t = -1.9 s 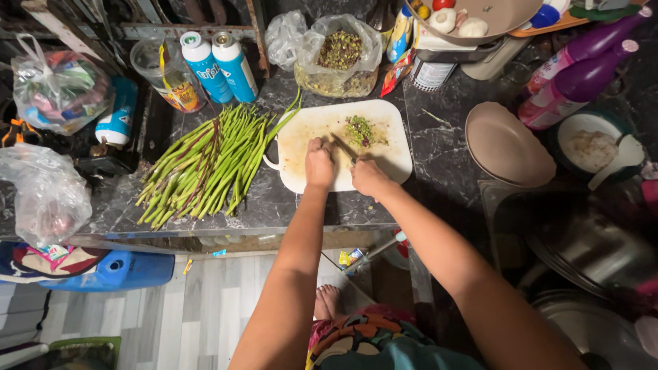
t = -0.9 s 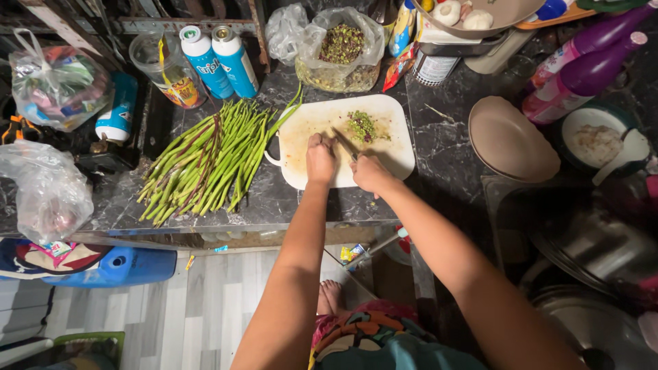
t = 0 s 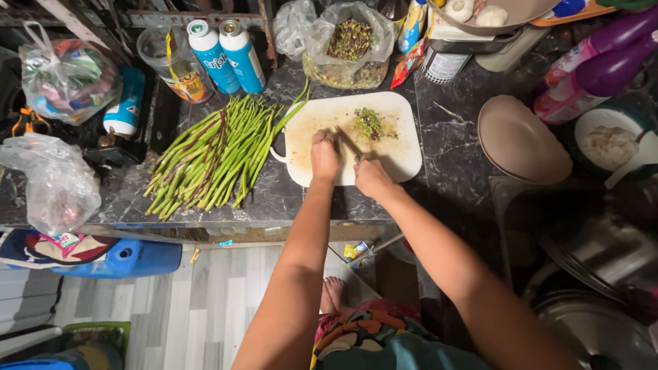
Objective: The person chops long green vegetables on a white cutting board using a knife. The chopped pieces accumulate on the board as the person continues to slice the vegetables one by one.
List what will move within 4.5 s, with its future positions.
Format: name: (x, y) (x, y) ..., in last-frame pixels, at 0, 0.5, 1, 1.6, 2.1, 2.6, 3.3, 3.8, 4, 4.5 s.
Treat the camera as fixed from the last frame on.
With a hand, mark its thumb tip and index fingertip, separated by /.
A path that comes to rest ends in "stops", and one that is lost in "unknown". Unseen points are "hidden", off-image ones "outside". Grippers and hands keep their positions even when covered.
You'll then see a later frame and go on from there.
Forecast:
kitchen knife: (352, 145) (348, 143) (373, 139) (364, 143) (354, 130) (362, 143) (352, 133) (358, 144) stops
right hand: (355, 167)/(362, 165) (353, 162)/(361, 157) (375, 157)/(385, 159) (365, 161)/(373, 163) (358, 151)/(364, 147) (366, 165)/(373, 165) (357, 159)/(365, 157) (360, 166)/(368, 167) (362, 170)/(370, 168) (359, 167)/(367, 163)

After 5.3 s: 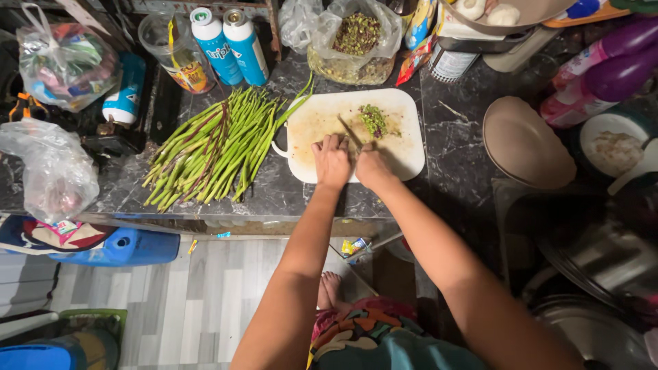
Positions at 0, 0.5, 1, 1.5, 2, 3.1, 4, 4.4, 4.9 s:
kitchen knife: (353, 136) (368, 145) (357, 145) (364, 151) (360, 149) (358, 148) (356, 150) (349, 140) (356, 147)
left hand: (348, 151)/(347, 139) (348, 151)/(348, 142) (347, 153)/(347, 141) (345, 152)/(347, 142) (345, 154)/(346, 142) (347, 159)/(346, 141) stops
right hand: (360, 159)/(369, 150) (374, 168)/(384, 163) (366, 168)/(373, 160) (373, 175)/(380, 173) (367, 171)/(375, 173) (362, 170)/(371, 168) (360, 170)/(369, 171) (351, 163)/(363, 160) (358, 167)/(367, 166)

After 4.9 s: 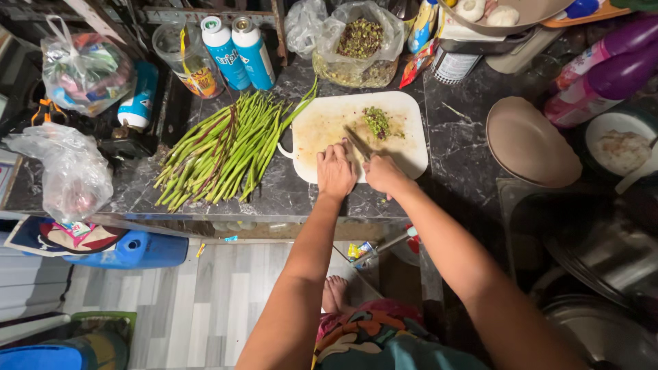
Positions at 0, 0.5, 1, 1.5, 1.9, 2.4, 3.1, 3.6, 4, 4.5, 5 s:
kitchen knife: (361, 146) (355, 144) (374, 142) (356, 146) (366, 134) (369, 133) (369, 133) (374, 136) stops
single long green bean: hidden hidden hidden hidden hidden hidden (290, 110) (318, 153) stops
left hand: (352, 163)/(343, 139) (355, 164)/(344, 140) (342, 148)/(337, 140) (333, 141)/(326, 128) (286, 128)/(283, 117) (270, 125)/(270, 125) (332, 105)/(338, 90) (354, 137)/(359, 129) stops
right hand: (363, 165)/(372, 165) (359, 166)/(368, 160) (376, 164)/(383, 163) (356, 161)/(363, 162) (359, 145)/(359, 147) (361, 145)/(363, 151) (362, 146)/(364, 150) (373, 152)/(381, 158) (376, 155)/(385, 156) stops

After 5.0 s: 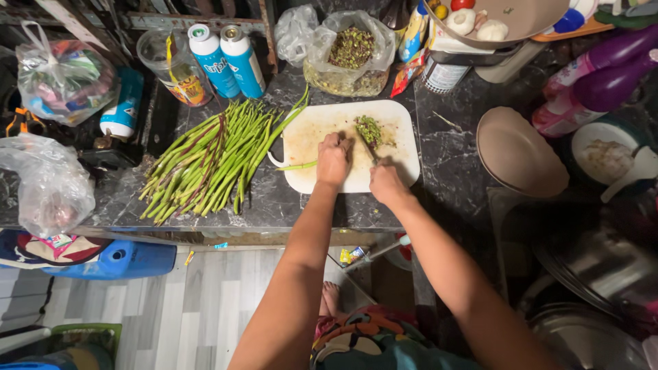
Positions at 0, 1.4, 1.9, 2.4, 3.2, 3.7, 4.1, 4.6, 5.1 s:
kitchen knife: (368, 148) (364, 149) (363, 147) (361, 150) (363, 148) (357, 143) (365, 148) (354, 143) (361, 153)
right hand: (371, 169)/(381, 169) (367, 175)/(373, 178) (369, 179)/(370, 186) (371, 179)/(371, 185) (371, 177)/(371, 183) (364, 170)/(365, 174) (372, 177)/(372, 180) (362, 170)/(369, 160) (365, 178)/(369, 181)

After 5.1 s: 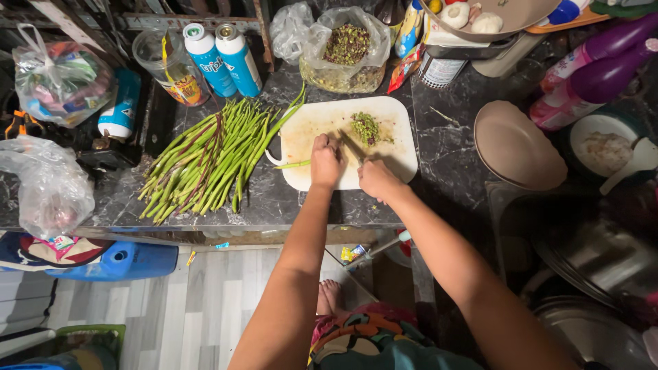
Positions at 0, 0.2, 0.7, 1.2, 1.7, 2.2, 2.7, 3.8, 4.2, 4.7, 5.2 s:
right hand: (360, 174)/(364, 178) (361, 176)/(366, 166) (371, 172)/(379, 166) (368, 171)/(375, 162) (369, 172)/(376, 161) (366, 176)/(371, 171) (368, 173)/(375, 167) (367, 173)/(374, 171) (365, 179)/(366, 179) (363, 175)/(371, 168) (362, 180)/(366, 177)

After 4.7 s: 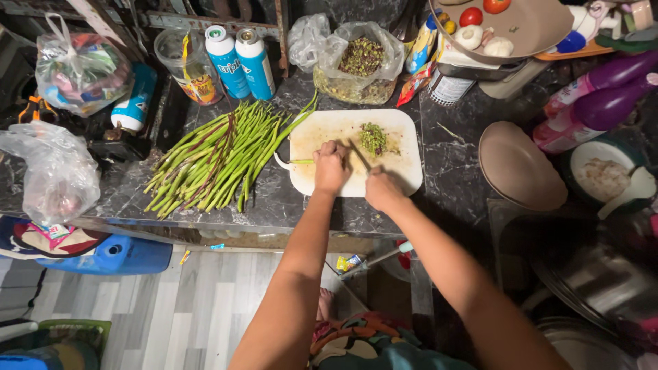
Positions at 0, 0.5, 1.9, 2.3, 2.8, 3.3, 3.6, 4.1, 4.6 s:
right hand: (371, 183)/(379, 176) (371, 188)/(374, 185) (363, 180)/(369, 175) (368, 182)/(376, 181) (360, 179)/(366, 178) (371, 182)/(371, 181) (366, 181)/(372, 170) (379, 184)/(375, 186) (375, 184)/(374, 184)

